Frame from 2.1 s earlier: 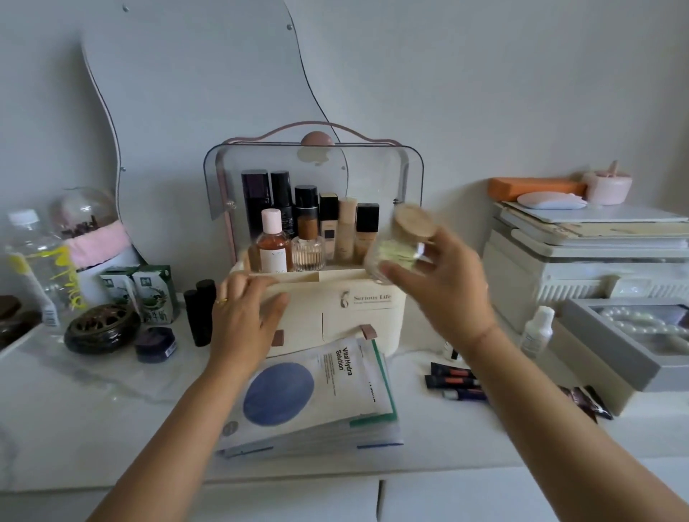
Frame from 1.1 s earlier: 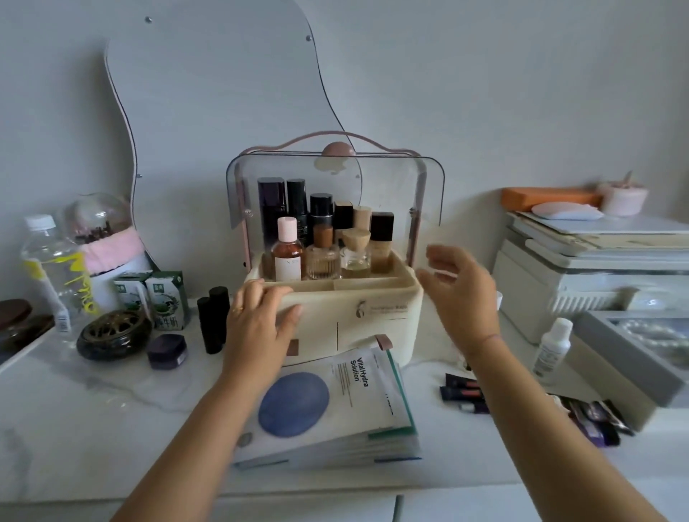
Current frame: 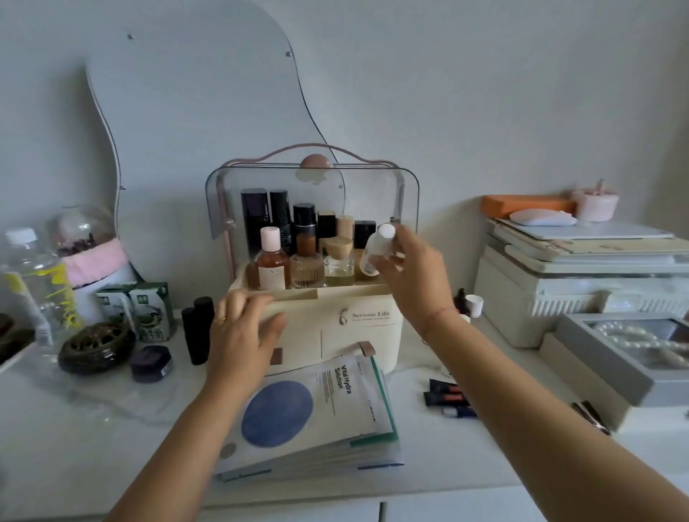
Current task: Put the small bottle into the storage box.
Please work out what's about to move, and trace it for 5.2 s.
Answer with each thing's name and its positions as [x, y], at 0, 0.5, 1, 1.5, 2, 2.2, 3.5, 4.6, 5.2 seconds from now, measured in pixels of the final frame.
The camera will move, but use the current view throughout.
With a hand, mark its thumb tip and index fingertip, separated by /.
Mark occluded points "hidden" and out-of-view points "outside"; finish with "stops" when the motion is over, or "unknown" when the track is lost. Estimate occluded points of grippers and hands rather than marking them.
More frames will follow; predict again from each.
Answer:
small white bottle: [378, 250] [355, 252] stops
small white bottle with black label: [456, 339] [456, 339] [456, 339] [459, 340] [369, 249] [368, 255] stops
dark brown dropper bottle: [460, 301] [460, 301] [460, 301] [460, 301] [460, 301] [460, 301] [452, 325] [399, 276] [356, 262]
clear bottle with white cap: [472, 310] [472, 310] [472, 310] [472, 310] [472, 310] [472, 310] [473, 312] [432, 280] [379, 264]
left hand: [286, 312]/[272, 303] [282, 312]/[272, 303] [281, 314]/[268, 302] [279, 314]/[266, 301] [280, 315]/[269, 301] [280, 316]/[270, 302] [280, 316]/[267, 303] [323, 307]/[305, 274] [363, 280]/[353, 254]
right hand: [372, 255]/[376, 237] [371, 255]/[369, 250] [448, 341]/[467, 317] [452, 340]/[459, 328] [361, 254]/[373, 234] [364, 260]/[372, 244] [437, 319]/[469, 298] [391, 290]/[398, 265] [346, 268]/[355, 250]

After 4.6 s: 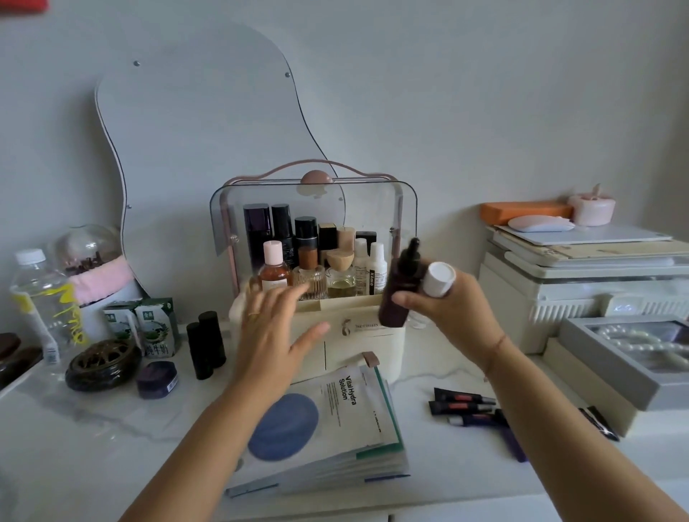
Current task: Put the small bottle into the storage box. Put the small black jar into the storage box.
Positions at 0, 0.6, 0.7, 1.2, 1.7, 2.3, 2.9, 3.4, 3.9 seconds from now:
dark brown dropper bottle: [401, 287] [357, 272] [356, 273] [352, 278] stops
clear bottle with white cap: [433, 290] [380, 274] [380, 275] [384, 278] stops
slim black cosmetic bottle: [199, 351] [199, 351] [199, 351] [199, 351] [199, 351] [188, 341] [216, 287] [257, 282] [249, 291]
left hand: [326, 319]/[308, 287] [366, 291]/[354, 265] [365, 295]/[354, 267] [358, 299]/[344, 271] [192, 330]/[174, 318] [193, 323]/[187, 318] [223, 267]/[219, 249] [262, 262]/[262, 242] [255, 283]/[252, 264]
right hand: [393, 301]/[399, 276] [348, 280]/[357, 262] [352, 281]/[361, 259] [374, 290]/[378, 274] [305, 403]/[297, 388] [308, 364]/[311, 314] [309, 360]/[307, 311] stops

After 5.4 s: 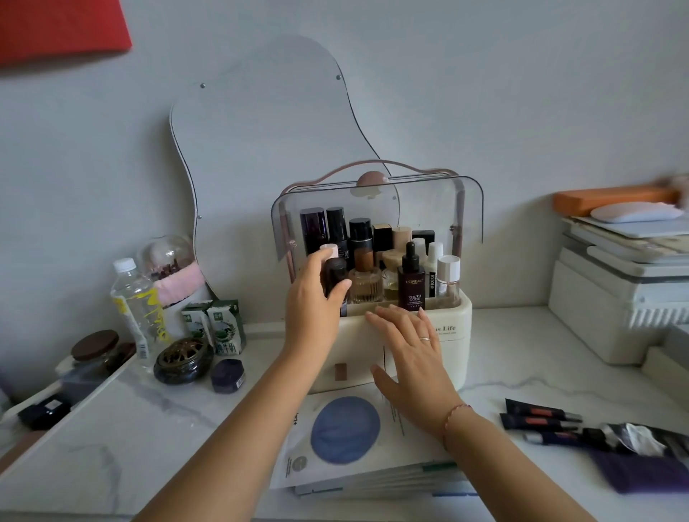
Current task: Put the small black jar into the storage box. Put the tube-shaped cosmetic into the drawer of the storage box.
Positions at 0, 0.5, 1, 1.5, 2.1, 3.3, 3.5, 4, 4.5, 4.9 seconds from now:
small black jar: [227, 376] [227, 376] [227, 371] [278, 326] [360, 299] [357, 306] [355, 308] [361, 307] stops
small cream drawer with pink tab: [343, 365] [343, 365] [343, 365] [343, 365] [343, 365] [343, 365] [343, 365] [343, 365] [339, 370] [335, 423]
left hand: [349, 279]/[336, 248] [339, 290]/[323, 264] [246, 376]/[227, 368] [297, 335]/[275, 305] [375, 318]/[351, 269] [319, 339]/[317, 309] [319, 340]/[316, 310] [310, 361]/[313, 370] [344, 376]/[354, 389] [337, 458]/[349, 483]
right hand: [369, 364]/[365, 312] [371, 365]/[366, 314] [369, 367]/[366, 314] [369, 366]/[366, 313] [350, 306]/[356, 283] [361, 296]/[350, 299] [365, 294]/[355, 300] [429, 384]/[428, 369] [368, 449]/[372, 399] [370, 463]/[373, 402]

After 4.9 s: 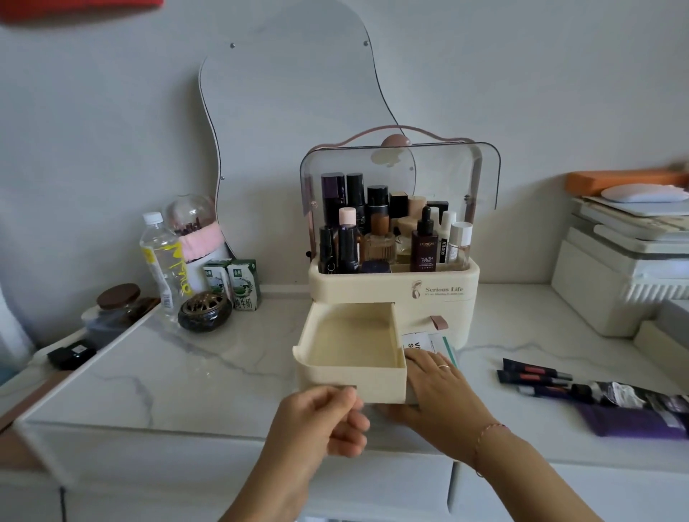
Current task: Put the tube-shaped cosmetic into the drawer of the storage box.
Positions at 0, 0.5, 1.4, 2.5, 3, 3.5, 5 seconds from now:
small cream drawer with pink tab: [350, 361] [351, 370] [354, 374] [356, 375] [355, 382] [354, 371] [355, 318]
bunch of small dark cosmetic tubes: [535, 378] [535, 378] [512, 364] [397, 317] [334, 367] [336, 362] hidden
left hand: [350, 389]/[360, 409] [356, 411]/[365, 424] [291, 346]/[320, 333] [305, 361]/[320, 327] [337, 387]/[322, 327] [344, 392]/[323, 333] [454, 383]/[436, 346]
right hand: [378, 398]/[382, 351] [413, 423]/[420, 343] [512, 370]/[507, 354] [380, 309]/[375, 317] [340, 334]/[345, 303] [396, 404]/[401, 335] [435, 318]/[439, 319]

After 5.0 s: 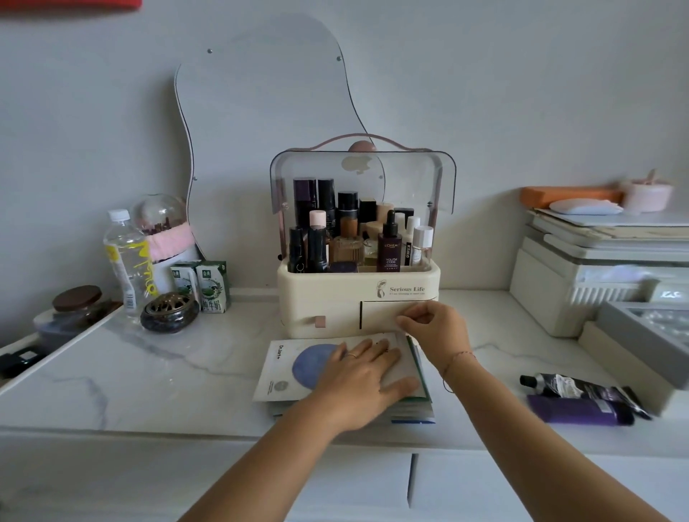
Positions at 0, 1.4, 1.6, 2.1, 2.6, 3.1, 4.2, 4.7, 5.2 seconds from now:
small cream drawer with pink tab: [398, 316] [421, 346] [421, 346] [421, 346] [421, 346] [421, 346] [413, 345] [403, 327] [397, 313]
purple cosmetic tube: [579, 410] [580, 410] [571, 405] [475, 315] [395, 341] [395, 341] [395, 341] [395, 341] hidden
crumpled black and silver tube: [576, 389] [576, 389] [576, 389] [576, 389] [576, 389] [573, 385] [418, 319] [418, 319] hidden
left hand: [413, 377]/[399, 344] [391, 349]/[378, 371] [394, 357]/[387, 368] [394, 365]/[393, 346] [391, 366]/[387, 331] [425, 346]/[416, 348] [402, 361]/[387, 320] [368, 336]/[352, 306] [364, 313]/[288, 273]
right hand: [398, 317]/[403, 318] [578, 421]/[576, 393] [572, 412]/[569, 392] [470, 315]/[472, 299] [412, 325]/[410, 318] [607, 408]/[585, 379] [418, 332]/[411, 337] [438, 327]/[448, 306] [416, 311]/[431, 303]

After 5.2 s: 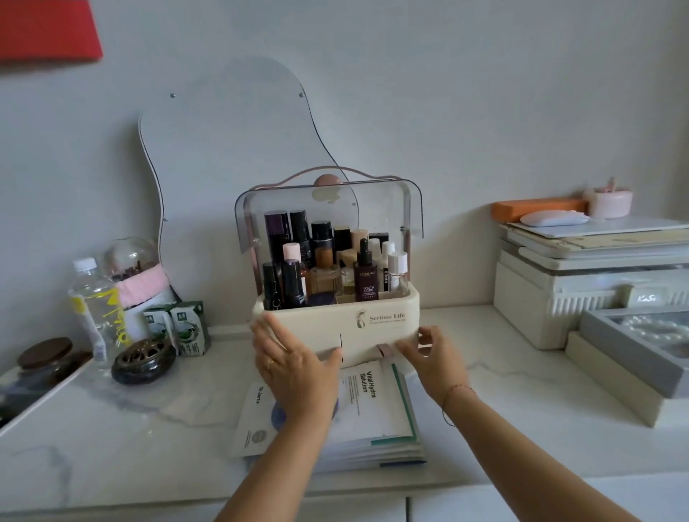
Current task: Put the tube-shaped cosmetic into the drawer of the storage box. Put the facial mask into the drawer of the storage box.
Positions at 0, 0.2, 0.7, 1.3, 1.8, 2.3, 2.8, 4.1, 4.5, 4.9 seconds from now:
stack of white facial mask packets with blue circle: [334, 411] [334, 411] [307, 429] [132, 427] [141, 414] [153, 412] [153, 412] [159, 404] stops
wide cream drawer with pink tab: hidden hidden [349, 373] [349, 373] [349, 373] [346, 375] [350, 389] [360, 407] stops
left hand: [344, 346]/[262, 313] [313, 351]/[246, 323] [269, 405]/[274, 401] [96, 442]/[109, 418] [131, 450]/[82, 411] [293, 400]/[272, 363] [291, 389]/[262, 353] [92, 413]/[105, 415] [98, 437]/[106, 402] [103, 445]/[80, 397]
right hand: [398, 339]/[413, 328] [409, 353]/[425, 341] [374, 408]/[371, 386] [221, 406]/[230, 369] [214, 411]/[231, 378] [341, 376]/[342, 391] [346, 402]/[347, 428] [196, 372]/[221, 369] [215, 374]/[219, 354] [217, 375]/[213, 351]

